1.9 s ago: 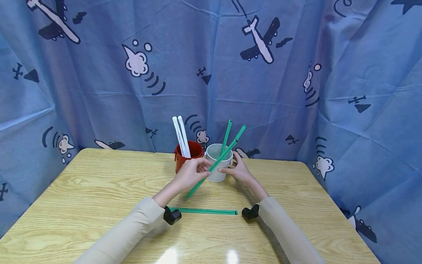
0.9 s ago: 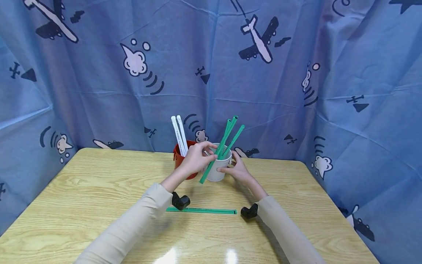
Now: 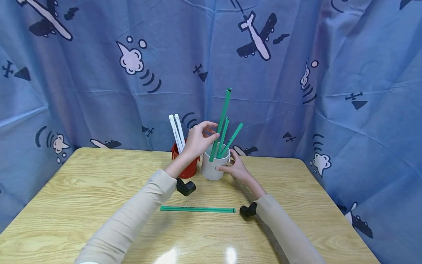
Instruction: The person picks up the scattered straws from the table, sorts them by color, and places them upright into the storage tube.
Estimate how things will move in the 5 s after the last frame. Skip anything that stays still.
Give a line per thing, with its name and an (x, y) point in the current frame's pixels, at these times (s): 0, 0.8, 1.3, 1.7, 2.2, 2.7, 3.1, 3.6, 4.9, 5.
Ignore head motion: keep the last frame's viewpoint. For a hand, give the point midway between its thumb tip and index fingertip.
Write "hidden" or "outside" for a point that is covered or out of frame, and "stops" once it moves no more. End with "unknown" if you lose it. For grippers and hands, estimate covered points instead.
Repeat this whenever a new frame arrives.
green straw: (220, 126) (217, 134) (217, 139) (218, 140) (224, 147) stops
left hand: (225, 130) (223, 133) (223, 138) (222, 140) (221, 142) (221, 147) (216, 150) (215, 159) (212, 199) (211, 201)

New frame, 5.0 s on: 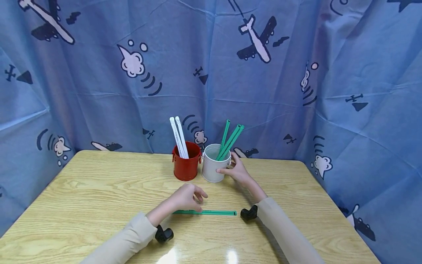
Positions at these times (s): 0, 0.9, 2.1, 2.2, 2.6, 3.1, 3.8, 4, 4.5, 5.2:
green straw: (200, 213) (200, 212) (198, 211) (199, 210) (202, 198) (206, 182) (214, 156) (216, 148) (215, 133) (216, 138)
left hand: (212, 204) (208, 209) (206, 210) (206, 209) (209, 199) (216, 180) (221, 155) (222, 147) (222, 132) (223, 134)

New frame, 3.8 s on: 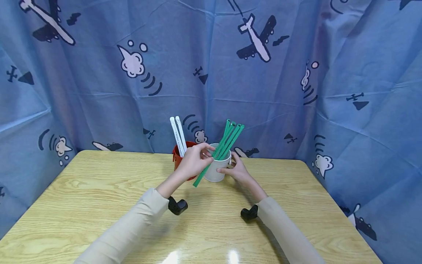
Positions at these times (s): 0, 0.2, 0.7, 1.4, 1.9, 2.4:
green straw: (214, 155) (215, 147) (215, 132) (216, 138) (217, 146) (220, 147)
left hand: (221, 154) (222, 146) (222, 131) (223, 134) (223, 143) (221, 144)

